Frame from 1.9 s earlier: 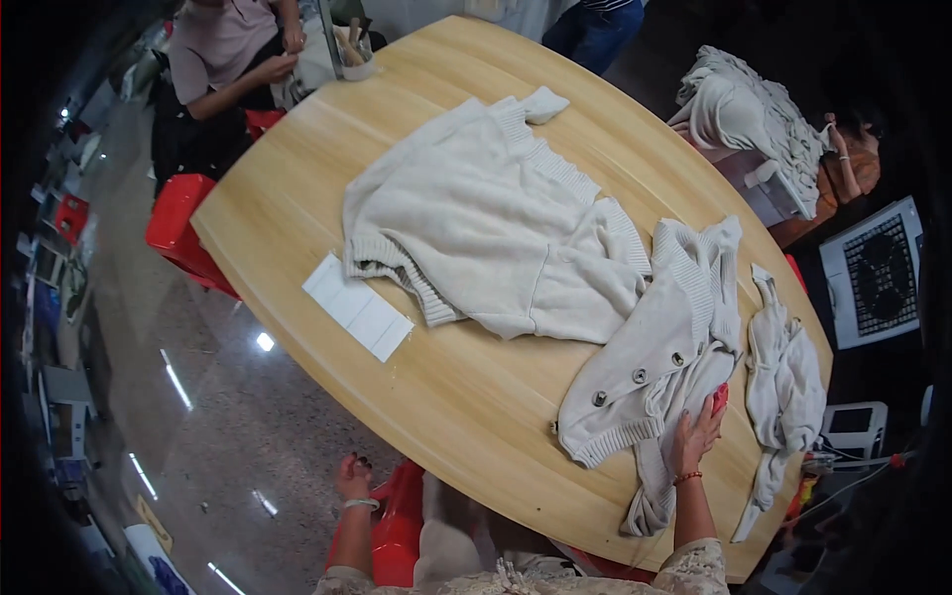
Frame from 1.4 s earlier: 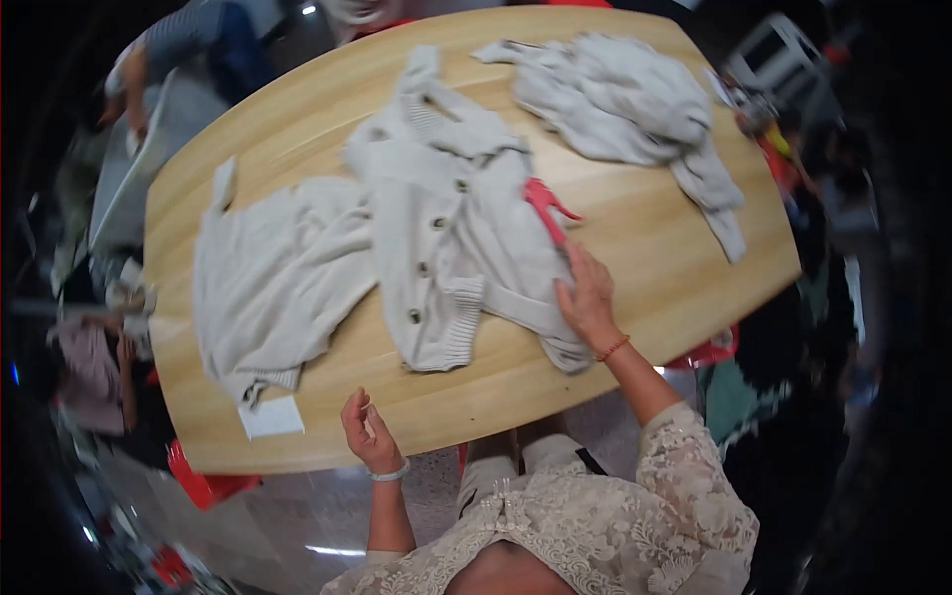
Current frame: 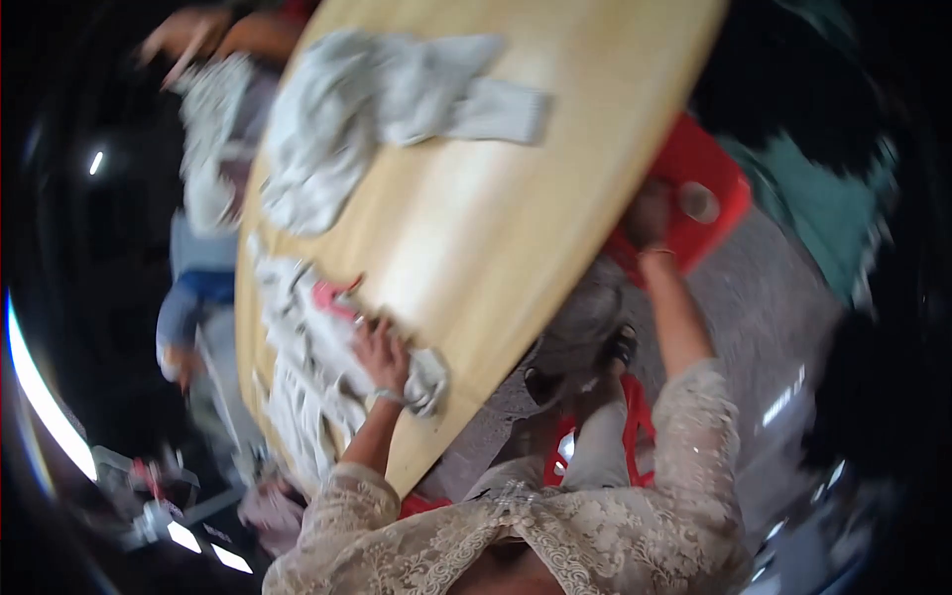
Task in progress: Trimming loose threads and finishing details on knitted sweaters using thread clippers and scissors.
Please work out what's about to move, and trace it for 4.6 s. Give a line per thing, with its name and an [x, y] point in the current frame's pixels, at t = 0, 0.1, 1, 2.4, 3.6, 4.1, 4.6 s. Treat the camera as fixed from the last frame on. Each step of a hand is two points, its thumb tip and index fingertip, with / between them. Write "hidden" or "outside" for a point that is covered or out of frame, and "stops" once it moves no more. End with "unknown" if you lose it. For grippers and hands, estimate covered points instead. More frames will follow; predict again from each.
cream buttoned knit cardigan: [320, 364] [320, 364] [320, 364] [333, 330] [310, 334] [293, 341] [287, 345]
black thread snips: hidden hidden [683, 355] [395, 342] [313, 328] [298, 332] [290, 337]
left hand: [396, 339]/[384, 319] [420, 329]/[407, 308] [397, 348]/[357, 330] [313, 332]/[313, 331] [321, 347]/[319, 343] [304, 358]/[296, 351] [300, 363]/[292, 354]
right hand: [624, 197]/[625, 189] [651, 176]/[654, 168] [676, 355]/[681, 353] [399, 349]/[391, 334] [307, 337]/[320, 333] [297, 341]/[304, 348] [292, 344]/[297, 353]

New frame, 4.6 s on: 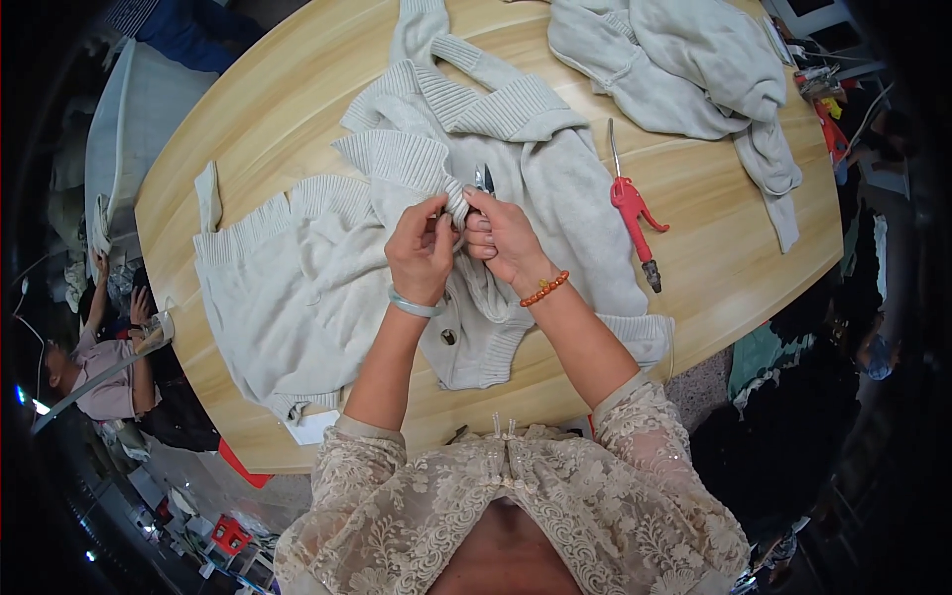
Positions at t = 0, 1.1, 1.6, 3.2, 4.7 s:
cream buttoned knit cardigan: [488, 193] [477, 203] [490, 185] [480, 196] [468, 203]
black thread snips: [483, 180] [481, 212] [534, 182] [505, 190] [437, 206]
left hand: [446, 222]/[444, 202] [410, 223]/[412, 216] [506, 201]/[494, 169] [481, 243]/[459, 212] [389, 246]/[392, 239]
right hand: [469, 191]/[477, 210] [485, 222]/[490, 198] [522, 190]/[512, 189] [491, 194]/[486, 222] [419, 220]/[427, 228]

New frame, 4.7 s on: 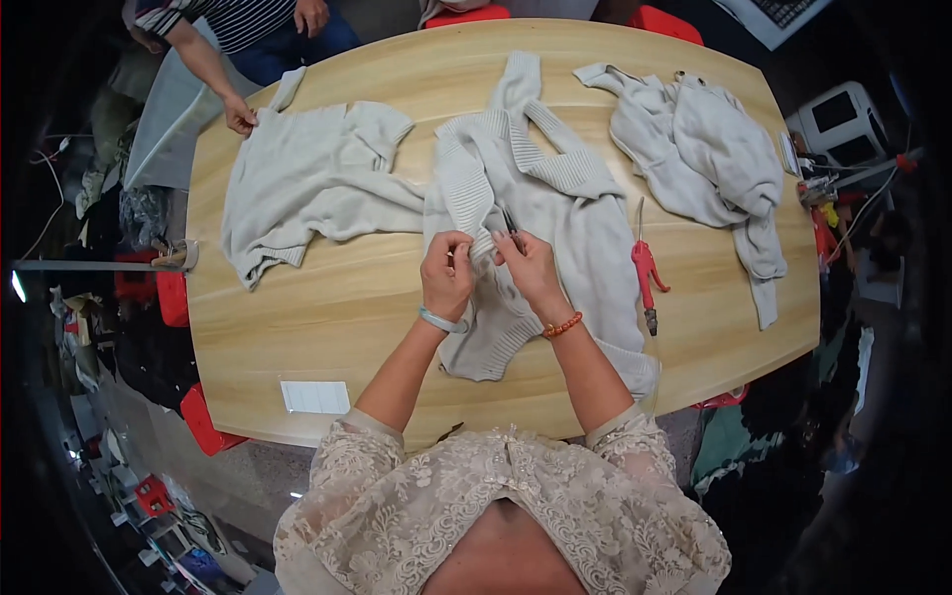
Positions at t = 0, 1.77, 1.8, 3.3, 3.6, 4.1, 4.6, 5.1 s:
cream buttoned knit cardigan: [533, 231] [521, 233] [518, 235] [466, 271] [498, 268] [473, 252] [414, 279] [416, 260]
red air blow gun: [644, 268] [644, 268] [644, 268] [639, 330] [647, 340] [656, 359] [604, 349] [599, 350]
black thread snips: [510, 226] [476, 259] [486, 263] [631, 356] [636, 365] [641, 384] [604, 373] [599, 376]
left hand: [463, 245]/[467, 240] [453, 249]/[454, 246] [449, 248]/[450, 245] [211, 312]/[212, 301] [490, 368]/[491, 324] [490, 292]/[466, 264] [435, 377]/[424, 364] [467, 306]/[472, 282]
right hand: [497, 231]/[494, 241] [484, 275]/[496, 272] [489, 274]/[502, 271] [627, 357]/[635, 349] [633, 365]/[641, 356] [639, 382]/[646, 377] [603, 373]/[611, 362] [599, 377]/[604, 366]

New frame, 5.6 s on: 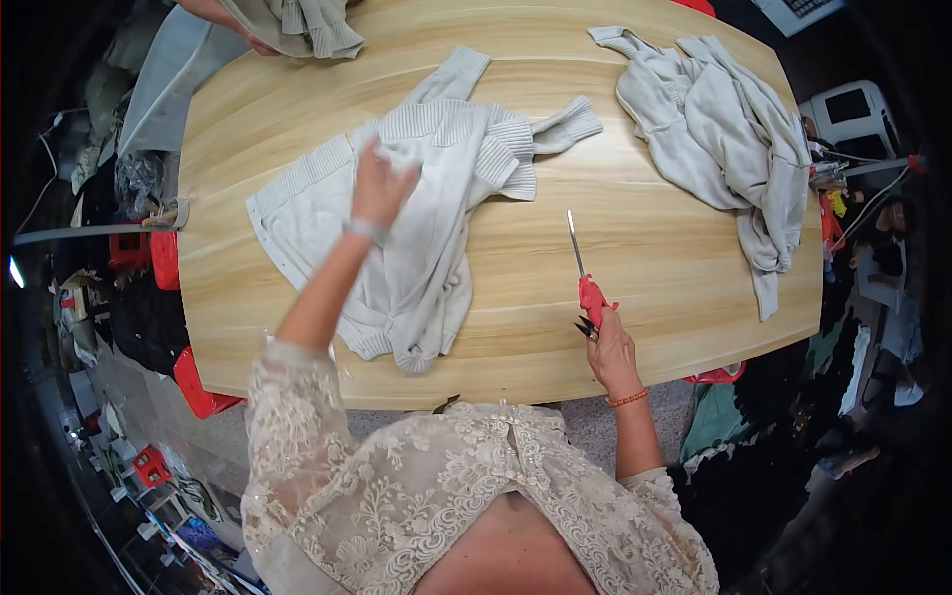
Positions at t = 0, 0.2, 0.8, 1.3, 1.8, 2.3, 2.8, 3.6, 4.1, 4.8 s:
red air blow gun: [591, 297] [579, 302] [580, 316] [594, 335] [594, 336] [588, 338] [574, 336] [502, 346] [518, 328] [467, 219]
black thread snips: [586, 327] [579, 332] [580, 339] [589, 357] [589, 357] [586, 357] [579, 356] [632, 293] [654, 289] [654, 289]
left hand: [413, 173]/[377, 139] [445, 308]/[425, 268] [498, 363]/[496, 330] [497, 325]/[491, 287] [489, 331]/[481, 295] [444, 302]/[449, 284] [402, 323]/[389, 299] [457, 296]/[477, 315] [488, 274]/[512, 295] [474, 205]/[458, 171]
right hand: [594, 329]/[601, 314] [584, 333]/[591, 319] [584, 339]/[593, 326] [600, 356]/[606, 340] [596, 360]/[604, 343] [593, 359]/[599, 342] [585, 358]/[590, 340] [632, 300]/[638, 295] [528, 352]/[532, 307] [488, 247]/[500, 229]

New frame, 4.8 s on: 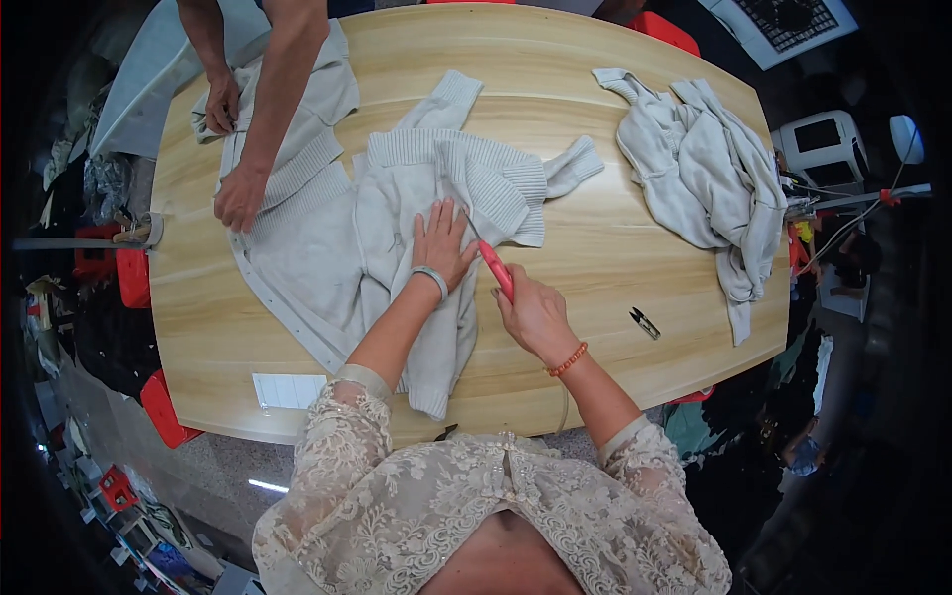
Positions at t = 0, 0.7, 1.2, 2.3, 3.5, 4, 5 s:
cream buttoned knit cardigan: [394, 245] [394, 245] [394, 245] [394, 245] [376, 245] [375, 244] [369, 239]
red air blow gun: [495, 268] [502, 265] [523, 327] [507, 392] [489, 349] [488, 346] [504, 348]
left hand: [476, 242]/[461, 206] [482, 243]/[469, 207] [470, 236]/[447, 199] [429, 386]/[408, 360] [404, 307]/[403, 296] [402, 312]/[402, 298] [395, 326]/[390, 309]
right hand: [500, 290]/[510, 272] [506, 286]/[516, 277] [528, 352]/[533, 333] [526, 407]/[528, 394] [503, 370]/[510, 360] [502, 364]/[511, 353] [514, 374]/[519, 362]

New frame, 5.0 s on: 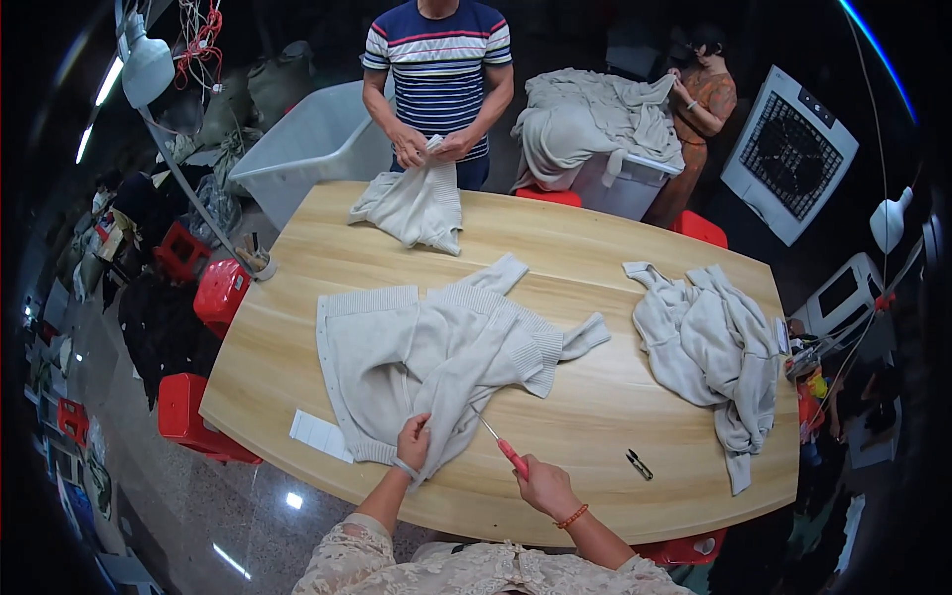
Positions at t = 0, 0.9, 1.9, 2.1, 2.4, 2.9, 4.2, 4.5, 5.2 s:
cream buttoned knit cardigan: [431, 357] [403, 296] [406, 268] stops
red air blow gun: [512, 455] [551, 464] [668, 540] [672, 538] [685, 517] [696, 523] hidden hidden hidden
pile of cream knit sweaters: [711, 345] [711, 345] [706, 351] [702, 357] [684, 363] [661, 376] [610, 374] [615, 372] [658, 363]
left hand: [428, 428]/[428, 415] [370, 318]/[359, 300] [690, 371]/[714, 353] [679, 372]/[700, 357] [655, 349]/[667, 340] [620, 375]/[633, 352] [567, 371]/[580, 342] [577, 369]/[581, 339] [632, 415]/[635, 395]
right hand: [515, 476]/[521, 471] [555, 481]/[566, 468] [661, 546]/[656, 550] [664, 543]/[659, 546] [683, 527]/[685, 522] [695, 531]/[693, 534] [685, 553]/[680, 551] [673, 546]/[673, 544] [617, 484]/[629, 471]

